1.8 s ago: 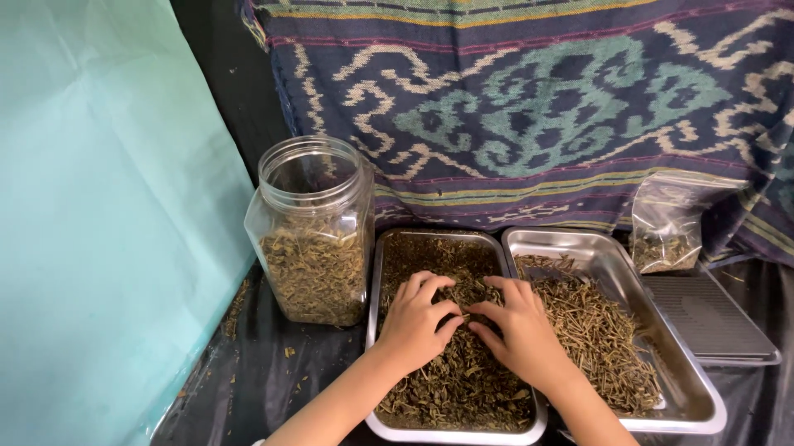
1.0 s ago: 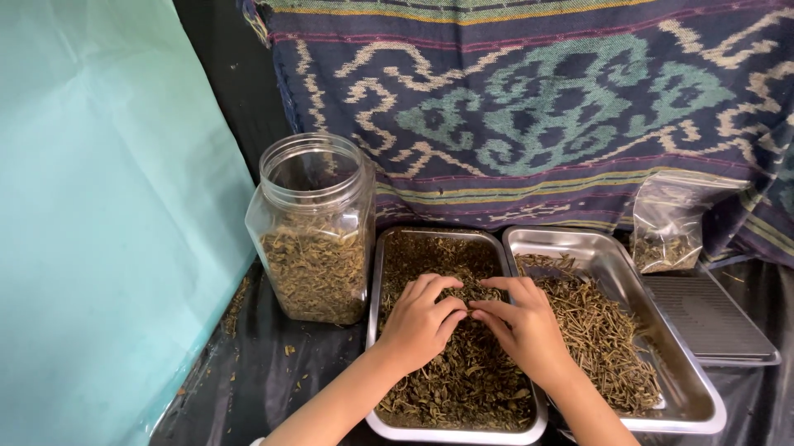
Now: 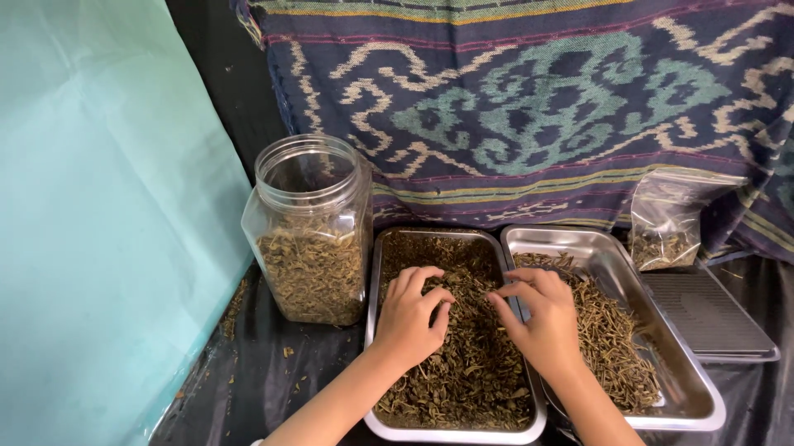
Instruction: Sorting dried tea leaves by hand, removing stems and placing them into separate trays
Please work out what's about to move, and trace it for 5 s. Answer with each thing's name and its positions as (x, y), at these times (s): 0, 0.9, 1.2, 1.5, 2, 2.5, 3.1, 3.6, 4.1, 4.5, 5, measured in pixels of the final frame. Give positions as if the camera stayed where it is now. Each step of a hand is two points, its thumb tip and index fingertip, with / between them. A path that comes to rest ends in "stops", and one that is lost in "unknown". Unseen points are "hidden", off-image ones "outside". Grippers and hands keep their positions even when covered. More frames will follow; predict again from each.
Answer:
small dried tea leaf: hidden hidden hidden hidden (472, 317) hidden hidden (305, 175) hidden hidden hidden
left hand: (448, 305)/(450, 301) (448, 312)/(451, 293) (465, 316)/(464, 292) (473, 331)/(468, 303) (474, 326)/(466, 317) (478, 330)/(471, 308) (448, 271)/(440, 258) (299, 169)/(294, 174) (306, 180)/(300, 166) (456, 287)/(454, 265) (441, 304)/(442, 293)
right hand: (492, 298)/(498, 295) (490, 317)/(491, 308) (485, 310)/(481, 304) (486, 311)/(476, 308) (478, 318)/(470, 312) (473, 326)/(470, 327) (472, 324)/(472, 322) (468, 331)/(467, 328) (468, 331)/(467, 325) (468, 333)/(466, 299) (469, 332)/(465, 302)

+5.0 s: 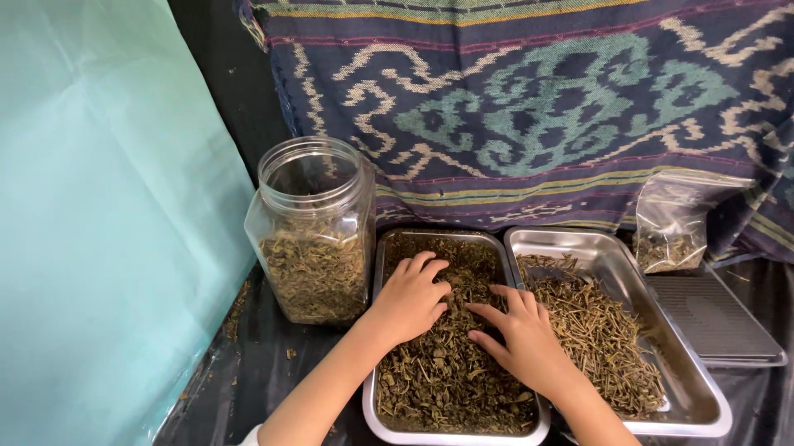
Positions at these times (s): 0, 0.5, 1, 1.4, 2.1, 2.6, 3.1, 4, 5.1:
small dried tea leaf: hidden hidden hidden hidden hidden hidden hidden (466, 325) (312, 186)
left hand: (443, 307)/(444, 295) (451, 333)/(451, 323) (420, 315)/(420, 317) (416, 329)/(423, 318) (443, 342)/(440, 342) (445, 354)/(460, 342) (445, 352)/(451, 346) (462, 330)/(462, 322) (309, 181)/(307, 177)
right hand: (471, 335)/(468, 304) (466, 334)/(461, 308) (490, 322)/(502, 321) (542, 330)/(535, 296) (499, 328)/(492, 310) (493, 327)/(488, 313) (490, 328)/(487, 314) (475, 331)/(473, 324) (520, 319)/(542, 298)

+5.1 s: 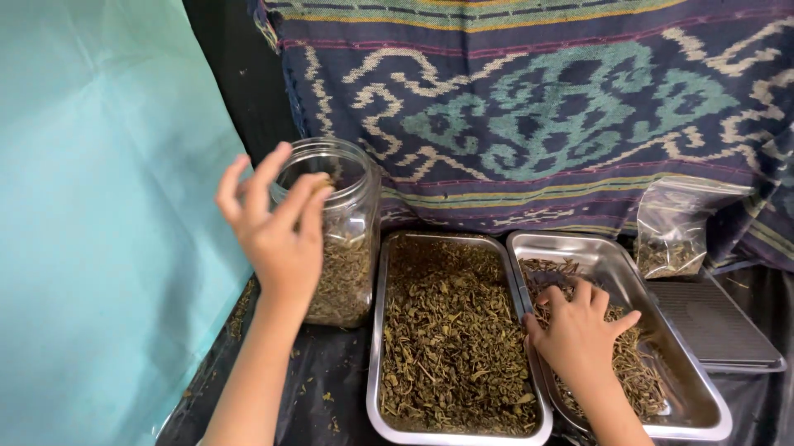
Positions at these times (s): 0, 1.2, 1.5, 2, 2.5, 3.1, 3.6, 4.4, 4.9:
curled yellow-green tea leaf: hidden hidden hidden hidden (425, 263) (314, 175) (314, 173) hidden hidden
left hand: (323, 180)/(321, 176) (440, 277)/(441, 260) (412, 349)/(420, 327) (413, 347)/(424, 342) (420, 273)/(421, 271) (307, 183)/(306, 185) (303, 185)/(304, 167) (464, 297)/(466, 275) (463, 292)/(454, 287)
right hand: (525, 321)/(546, 301) (471, 366)/(476, 325) (471, 360)/(476, 322) (471, 360)/(475, 323) (470, 359)/(476, 323) (469, 360)/(475, 325) (469, 359)/(476, 324) (478, 337)/(484, 295) (493, 341)/(475, 293)

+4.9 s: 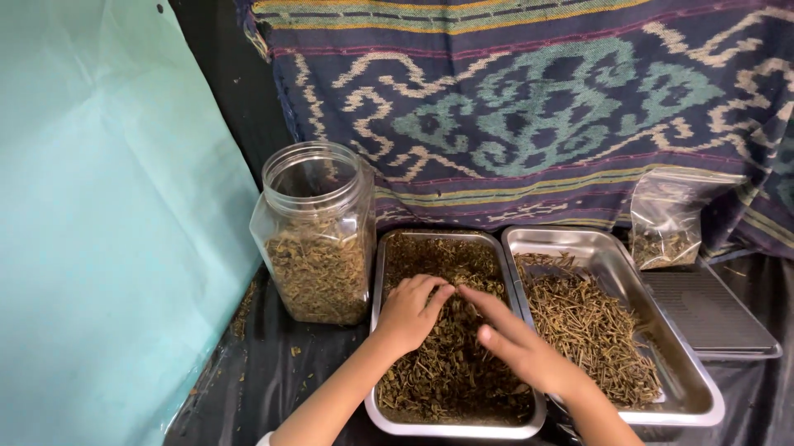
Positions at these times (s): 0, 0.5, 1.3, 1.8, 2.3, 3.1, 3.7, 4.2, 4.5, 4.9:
left hand: (452, 286)/(446, 282) (435, 273)/(444, 277) (436, 282)/(436, 279) (433, 275)/(434, 287) (428, 274)/(436, 283) (426, 282)/(433, 279) (431, 287)/(438, 288) (437, 299)/(445, 289) (445, 298)/(443, 297) (447, 291)/(447, 288)
right hand: (479, 332)/(463, 287) (447, 283)/(452, 275) (434, 375)/(442, 295) (444, 323)/(449, 266) (456, 299)/(449, 279) (454, 317)/(454, 312) (477, 301)/(482, 299) (524, 303)/(541, 296) (470, 327)/(477, 288) (472, 326)/(481, 307)

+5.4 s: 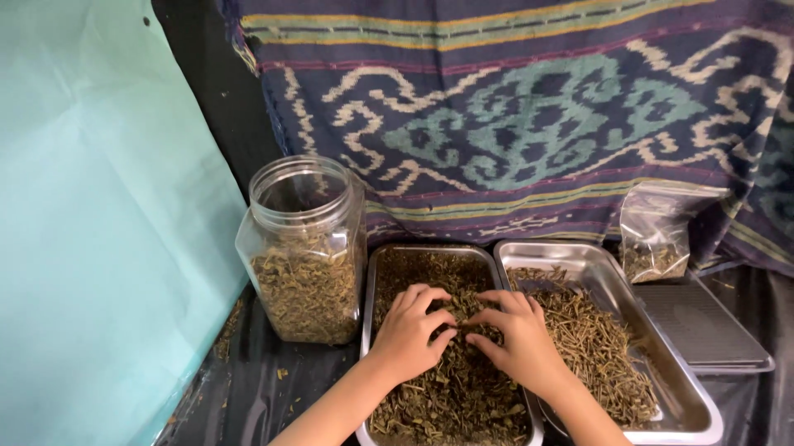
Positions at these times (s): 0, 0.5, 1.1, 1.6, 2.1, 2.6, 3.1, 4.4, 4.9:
left hand: (455, 333)/(452, 324) (452, 323)/(452, 321) (451, 325)/(457, 315) (453, 324)/(453, 320) (445, 320)/(449, 317) (454, 325)/(457, 319) (450, 327)/(462, 317) (448, 323)/(453, 320) (441, 343)/(451, 324)
right hand: (469, 338)/(468, 325) (464, 348)/(481, 343) (487, 324)/(478, 309) (475, 331)/(474, 326) (475, 331)/(472, 326) (468, 332)/(465, 323) (484, 318)/(485, 309) (482, 326)/(481, 318) (519, 322)/(515, 297)

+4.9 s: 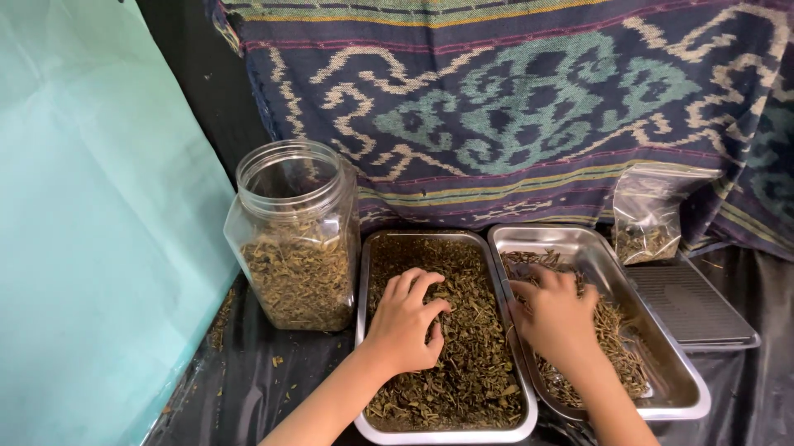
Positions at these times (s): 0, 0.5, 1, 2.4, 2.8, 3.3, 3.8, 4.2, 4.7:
left hand: (436, 328)/(446, 309) (444, 323)/(441, 315) (449, 313)/(443, 310) (446, 329)/(445, 314) (448, 322)/(444, 316) (450, 322)/(447, 316) (436, 322)/(450, 314) (446, 323)/(443, 314) (451, 320)/(451, 315)
right hand: (514, 306)/(509, 282) (461, 327)/(455, 312) (467, 330)/(457, 319) (463, 326)/(457, 314) (460, 330)/(459, 319) (465, 323)/(463, 316) (516, 304)/(513, 293) (531, 316)/(526, 288) (462, 328)/(461, 313)

